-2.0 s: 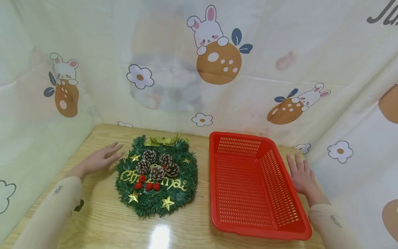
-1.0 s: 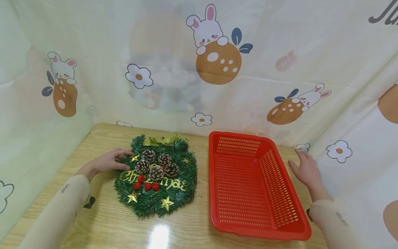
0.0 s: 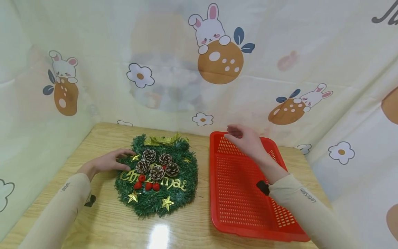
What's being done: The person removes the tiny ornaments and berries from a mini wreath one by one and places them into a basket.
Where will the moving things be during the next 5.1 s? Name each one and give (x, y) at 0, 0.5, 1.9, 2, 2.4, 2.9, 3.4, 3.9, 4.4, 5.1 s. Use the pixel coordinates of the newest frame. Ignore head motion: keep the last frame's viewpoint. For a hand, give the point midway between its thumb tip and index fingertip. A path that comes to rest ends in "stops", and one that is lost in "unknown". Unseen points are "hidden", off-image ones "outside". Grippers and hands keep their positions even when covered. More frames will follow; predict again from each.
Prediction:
white-tipped pine cone: (166, 160) (166, 160) (166, 160) (166, 160) (166, 160) (166, 160) (165, 159) (165, 159) (167, 152) (173, 140)
right hand: (231, 132) (202, 141) (170, 153) (168, 153) (166, 150) (169, 149) (172, 153) (172, 155) (172, 149) (178, 136)

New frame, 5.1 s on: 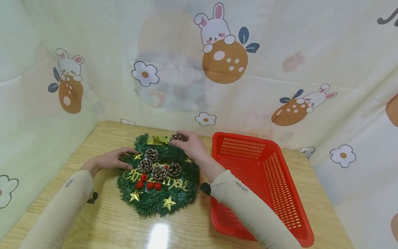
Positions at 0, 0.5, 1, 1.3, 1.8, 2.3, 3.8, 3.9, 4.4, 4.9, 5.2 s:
white-tipped pine cone: (177, 139) (188, 132) (214, 129) (225, 138) (226, 151) (223, 158) (225, 163) stops
right hand: (181, 135) (193, 128) (218, 125) (229, 134) (230, 149) (226, 156) (226, 142) (224, 142) (213, 146) (207, 154) (198, 165)

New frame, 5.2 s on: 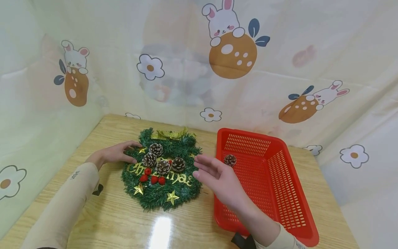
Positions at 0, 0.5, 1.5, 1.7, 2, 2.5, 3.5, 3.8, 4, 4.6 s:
white-tipped pine cone: (178, 165) (178, 165) (178, 165) (178, 165) (178, 165) (179, 165) (177, 166) (176, 166) (172, 166) (163, 162)
right hand: (203, 162) (186, 179) (183, 164) (186, 162) (187, 160) (185, 158) (181, 159) (180, 159) (176, 160) (166, 156)

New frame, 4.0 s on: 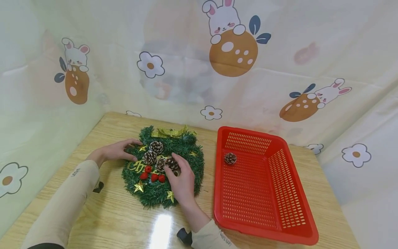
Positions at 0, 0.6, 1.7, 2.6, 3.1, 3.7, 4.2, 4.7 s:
white-tipped pine cone: (172, 165) (162, 161) (197, 119) (246, 121) (247, 132) (246, 149) (245, 151) (242, 153)
right hand: (176, 158) (166, 154) (202, 115) (247, 119) (248, 131) (247, 148) (247, 149) (249, 147)

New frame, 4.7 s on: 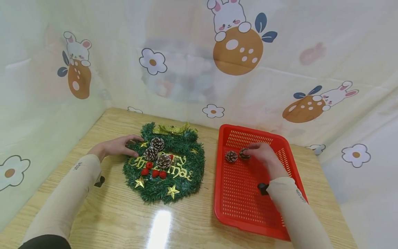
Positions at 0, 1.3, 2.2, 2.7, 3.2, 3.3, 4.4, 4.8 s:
right hand: (251, 148) (223, 123) (172, 128) (163, 137) (162, 145) (163, 147) (169, 154) (168, 155)

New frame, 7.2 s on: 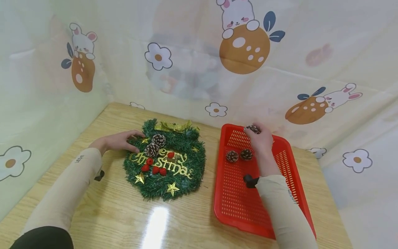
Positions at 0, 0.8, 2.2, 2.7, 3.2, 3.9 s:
white-tipped pine cone: (252, 129) (264, 152) (260, 156) stops
right hand: (254, 125) (261, 152) (265, 145) (254, 122) (221, 117) (170, 125)

